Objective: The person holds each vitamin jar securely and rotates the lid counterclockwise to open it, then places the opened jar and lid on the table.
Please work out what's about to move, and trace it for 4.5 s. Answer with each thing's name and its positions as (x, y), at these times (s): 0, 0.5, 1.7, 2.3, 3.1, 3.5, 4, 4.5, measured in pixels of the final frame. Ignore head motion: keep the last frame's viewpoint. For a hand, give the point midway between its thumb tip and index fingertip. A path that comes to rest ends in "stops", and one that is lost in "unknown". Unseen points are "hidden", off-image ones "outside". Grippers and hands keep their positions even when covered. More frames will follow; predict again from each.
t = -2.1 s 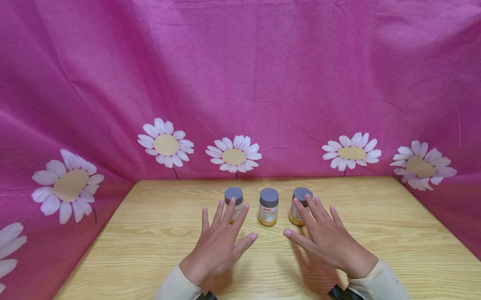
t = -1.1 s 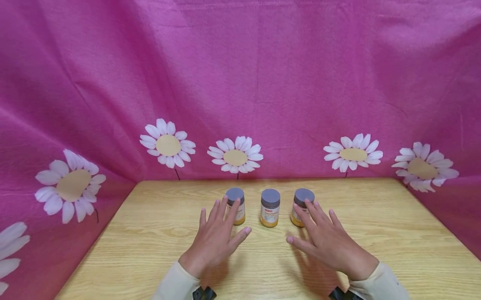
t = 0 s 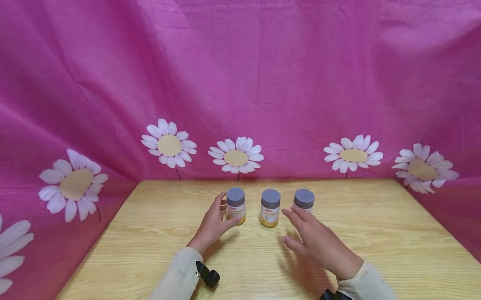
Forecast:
vitamin jar with white and yellow label: (236, 212) (236, 212) (240, 216) (247, 225) (264, 236) (267, 238) stops
gray jar lid with orange inside: (235, 195) (236, 196) (240, 200) (248, 208) (274, 224) (278, 227) stops
left hand: (237, 201) (238, 200) (243, 208) (249, 214) (269, 229) (273, 232) stops
right hand: (283, 221) (277, 222) (275, 223) (274, 223) (273, 222) (272, 225) (275, 226) (278, 227)

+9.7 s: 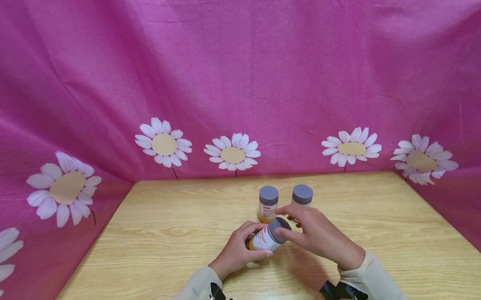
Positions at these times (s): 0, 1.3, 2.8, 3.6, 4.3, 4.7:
right hand: (276, 220) (280, 227) (279, 225) (282, 230) (281, 221) (279, 224)

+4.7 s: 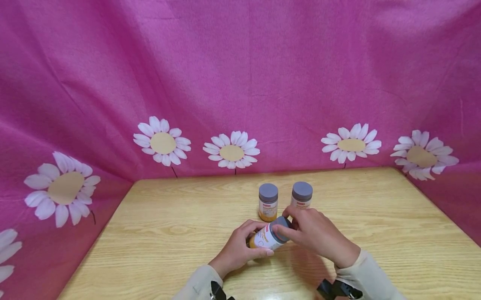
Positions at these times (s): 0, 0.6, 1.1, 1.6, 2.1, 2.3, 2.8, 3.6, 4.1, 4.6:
vitamin jar with white and yellow label: (266, 237) (267, 237) (266, 236) (267, 237) (267, 237) (266, 237) (266, 237) (263, 232) (245, 218) (237, 207)
gray jar lid with orange inside: (281, 227) (283, 228) (282, 226) (281, 228) (284, 228) (284, 228) (283, 228) (293, 222) (303, 228) (317, 239)
left hand: (273, 234) (273, 234) (273, 233) (273, 233) (273, 233) (273, 233) (272, 233) (267, 229) (249, 216) (241, 204)
right hand: (279, 222) (281, 227) (278, 216) (280, 221) (279, 223) (280, 226) (283, 226) (291, 221) (297, 225) (312, 235)

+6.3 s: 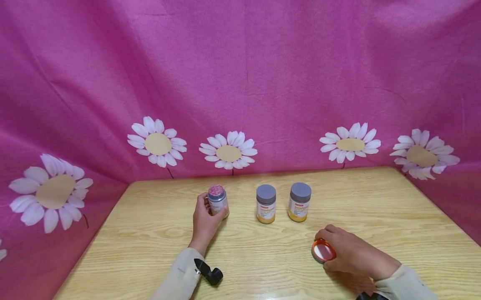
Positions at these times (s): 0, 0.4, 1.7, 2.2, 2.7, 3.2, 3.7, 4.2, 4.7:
vitamin jar with white and yellow label: (266, 210) (266, 210) (266, 210) (266, 210) (266, 210) (266, 210) (265, 210) (264, 216) (264, 228)
gray jar lid: (266, 193) (266, 193) (266, 193) (266, 193) (266, 193) (266, 193) (265, 194) (265, 200) (264, 211)
left hand: (222, 198) (221, 198) (230, 214) (243, 209) (254, 202) (263, 201) (268, 199) (268, 205) (268, 215)
right hand: (320, 251) (319, 251) (311, 239) (295, 225) (281, 212) (276, 206) (277, 207) (277, 207) (276, 212)

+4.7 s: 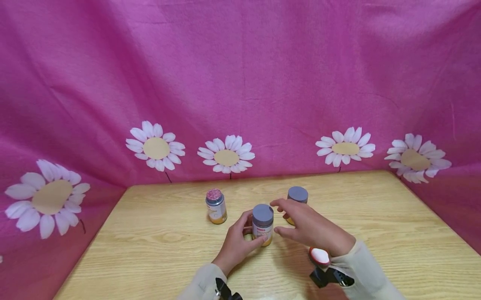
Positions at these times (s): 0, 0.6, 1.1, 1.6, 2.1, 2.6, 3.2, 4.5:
gray jar lid: (262, 214) (266, 222) (272, 226) stops
left hand: (266, 219) (267, 226) (268, 230) stops
right hand: (274, 215) (268, 222) (268, 223) (274, 222) (275, 220) (273, 221) (274, 225) (278, 222)

